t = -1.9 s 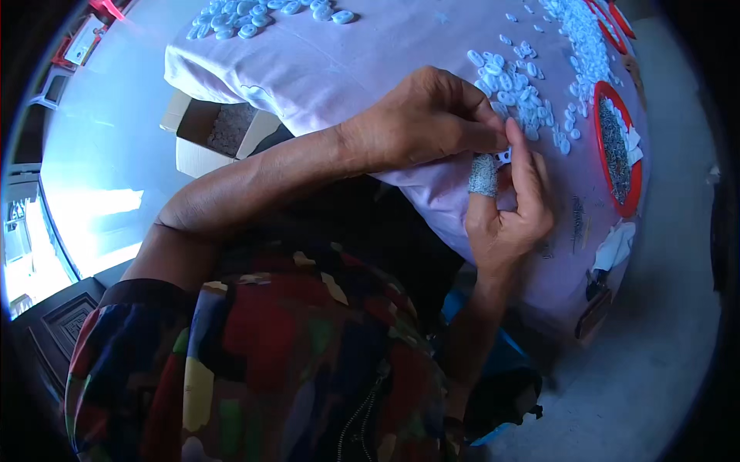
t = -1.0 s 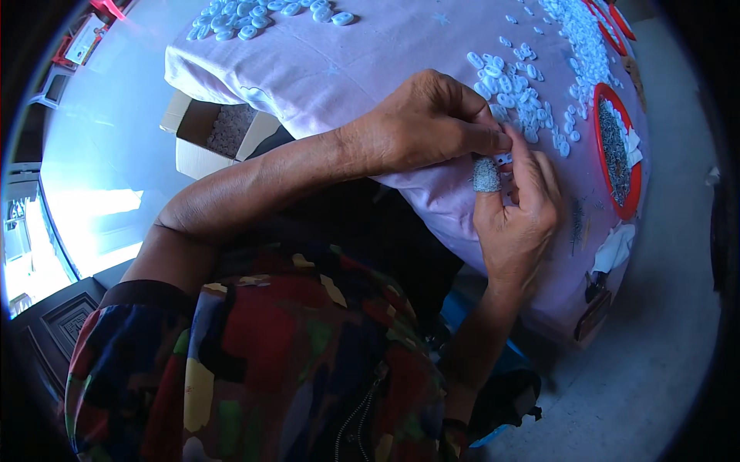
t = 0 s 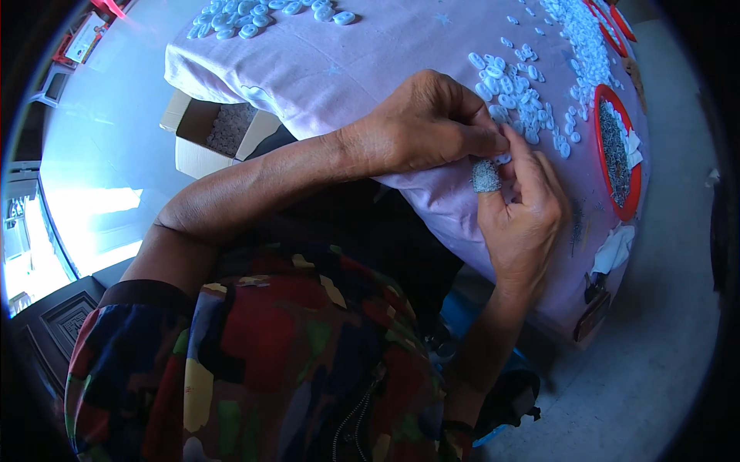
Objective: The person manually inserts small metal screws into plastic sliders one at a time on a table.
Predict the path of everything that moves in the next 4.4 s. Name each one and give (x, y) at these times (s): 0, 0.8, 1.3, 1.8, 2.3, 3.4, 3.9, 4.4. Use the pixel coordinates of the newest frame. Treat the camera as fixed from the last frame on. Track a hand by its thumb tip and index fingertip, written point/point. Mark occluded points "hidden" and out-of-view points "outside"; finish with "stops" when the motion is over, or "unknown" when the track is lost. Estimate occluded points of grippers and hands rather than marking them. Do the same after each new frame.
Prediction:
white oval plastic slider: (504, 158) (504, 155) (498, 156) (505, 159) (514, 147) (503, 160) (504, 152) (506, 145)
left hand: (497, 145)/(496, 151) (496, 144)/(495, 149) (492, 144)/(494, 147) (496, 144)/(502, 149) (496, 148)/(503, 143) (495, 163)/(495, 162) (494, 131)/(497, 137) (489, 133)/(504, 137)
right hand: (493, 164)/(507, 132) (504, 168)/(514, 154) (501, 166)/(502, 141) (498, 166)/(509, 135) (520, 175)/(526, 140) (515, 171)/(514, 153) (538, 176)/(536, 156) (517, 161)/(517, 142)

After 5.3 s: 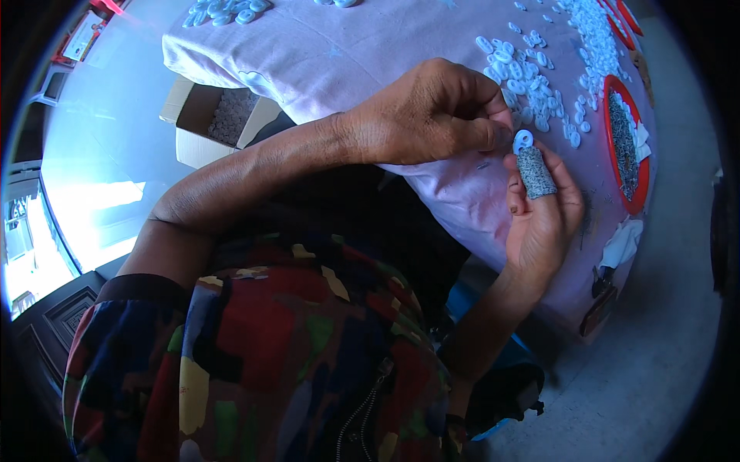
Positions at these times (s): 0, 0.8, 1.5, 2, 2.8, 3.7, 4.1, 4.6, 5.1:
white oval plastic slider: (523, 142) (521, 138) (518, 127) (519, 121) (519, 120) (487, 117) (481, 119) (478, 127) (481, 131)
left hand: (506, 139)/(507, 137) (499, 131)/(514, 125) (500, 121)/(507, 119) (501, 116)/(506, 115) (506, 116)/(513, 113) (469, 113)/(481, 99) (472, 108)/(478, 98) (471, 113)/(476, 104) (473, 125)/(478, 114)
right hand: (532, 160)/(528, 135) (528, 160)/(526, 131) (525, 146)/(522, 123) (525, 142)/(522, 119) (532, 147)/(534, 117) (502, 140)/(496, 113) (493, 135)/(489, 111) (498, 140)/(491, 115) (497, 143)/(492, 124)

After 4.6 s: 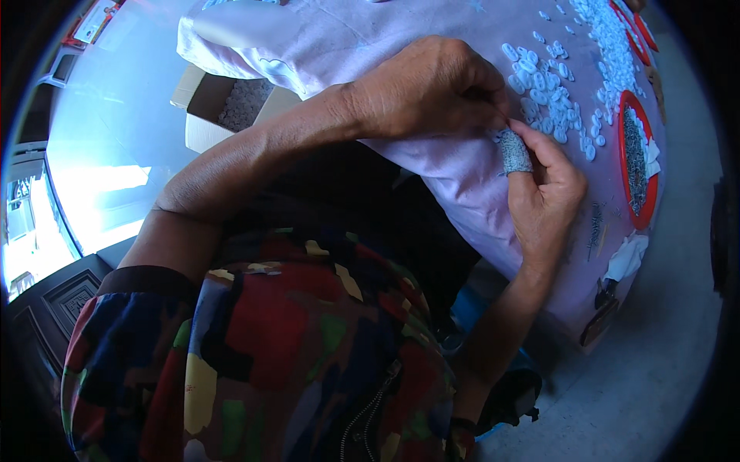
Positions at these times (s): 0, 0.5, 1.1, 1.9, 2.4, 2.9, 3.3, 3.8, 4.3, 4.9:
white oval plastic slider: (499, 134) (502, 138) hidden hidden (506, 136) (512, 141) (514, 146) (520, 151) (518, 155) (532, 141)
left hand: (495, 119)/(499, 111) (496, 132)/(501, 121) (495, 135)/(499, 123) (493, 138)/(499, 123) (505, 126)/(506, 120) (504, 128)/(514, 129) (503, 134)/(514, 135) (506, 137)/(515, 140) (505, 143)/(513, 145) (516, 134)/(525, 134)
right hand: (518, 148)/(513, 123) (517, 151)/(513, 132) (518, 156)/(512, 131) (519, 158)/(512, 130) (510, 152)/(516, 118) (514, 152)/(523, 125) (519, 157)/(529, 129) (518, 163)/(536, 128) (514, 164)/(533, 133) (530, 171)/(538, 152)

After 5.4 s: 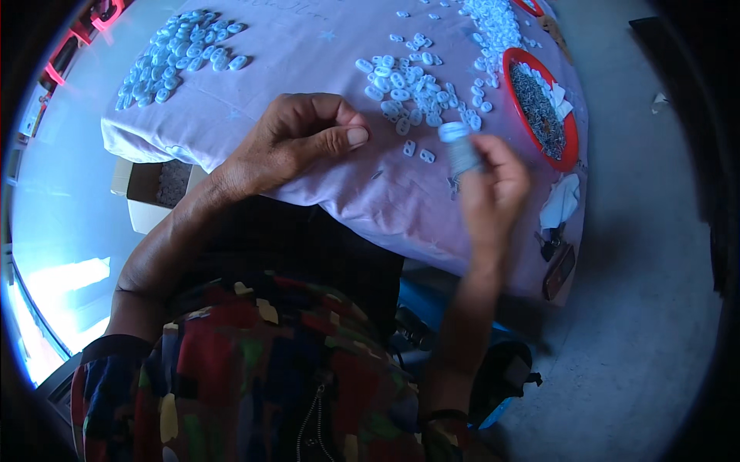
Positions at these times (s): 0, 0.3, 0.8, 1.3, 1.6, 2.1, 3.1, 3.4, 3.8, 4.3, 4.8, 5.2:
left hand: (359, 141)/(362, 143) (358, 140)/(360, 142) (369, 173)/(374, 163) (367, 182)/(371, 167) (375, 192)/(376, 179) (377, 179)/(375, 165) (321, 207)/(319, 123) (301, 197)/(299, 117) (306, 186)/(315, 138) (388, 131)/(392, 116) (375, 112)/(383, 97) (376, 113)/(388, 95)
right hand: (465, 151)/(467, 142) (553, 139)/(552, 129) (518, 167)/(522, 155) (569, 142)/(569, 131) (559, 130)/(561, 121) (574, 112)/(577, 104) (471, 193)/(464, 173) (475, 193)/(470, 173) (468, 189)/(463, 171) (471, 173)/(468, 150) (426, 120)/(416, 102) (436, 122)/(426, 104)

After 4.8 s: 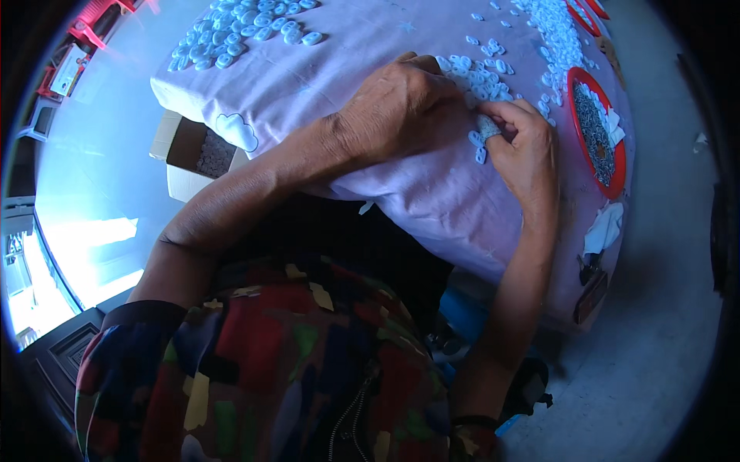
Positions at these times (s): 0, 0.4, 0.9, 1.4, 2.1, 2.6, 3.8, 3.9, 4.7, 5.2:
small white plastic slider piece: hidden hidden hidden hidden hidden hidden (490, 139) (486, 131) (479, 145) (470, 143)
left hand: (449, 112)/(458, 98) (450, 113)/(463, 97) (456, 122)/(461, 108) (453, 111)/(464, 94) (456, 108)/(462, 95) (464, 109)/(476, 95) (482, 145)/(487, 138) (480, 135)/(487, 130) (470, 141)/(481, 140) (458, 149)/(481, 141)
right hand: (495, 128)/(486, 108) (504, 132)/(496, 112) (501, 127)/(497, 108) (496, 119)/(494, 104) (486, 122)/(485, 110) (503, 121)/(503, 109) (515, 153)/(517, 139) (510, 158)/(512, 140) (492, 186)/(493, 151) (482, 179)/(491, 153)

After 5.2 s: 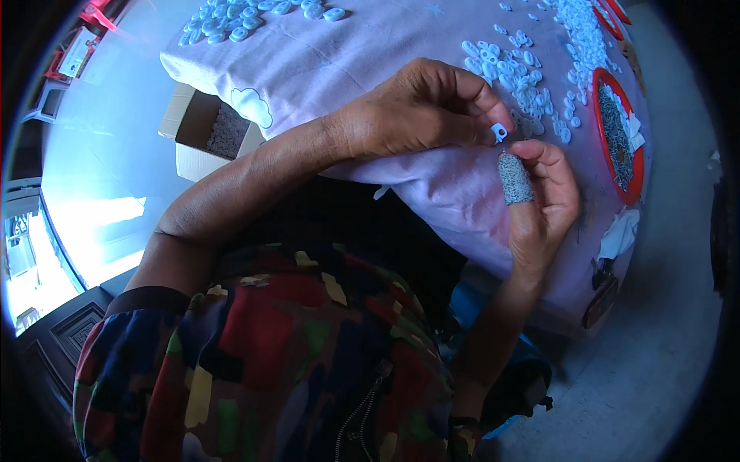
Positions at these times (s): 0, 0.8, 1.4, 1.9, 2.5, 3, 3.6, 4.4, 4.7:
small metal screw: (504, 149) (497, 150) (497, 149) (497, 148) (501, 148) (500, 143) (496, 144) (494, 138) (492, 139)

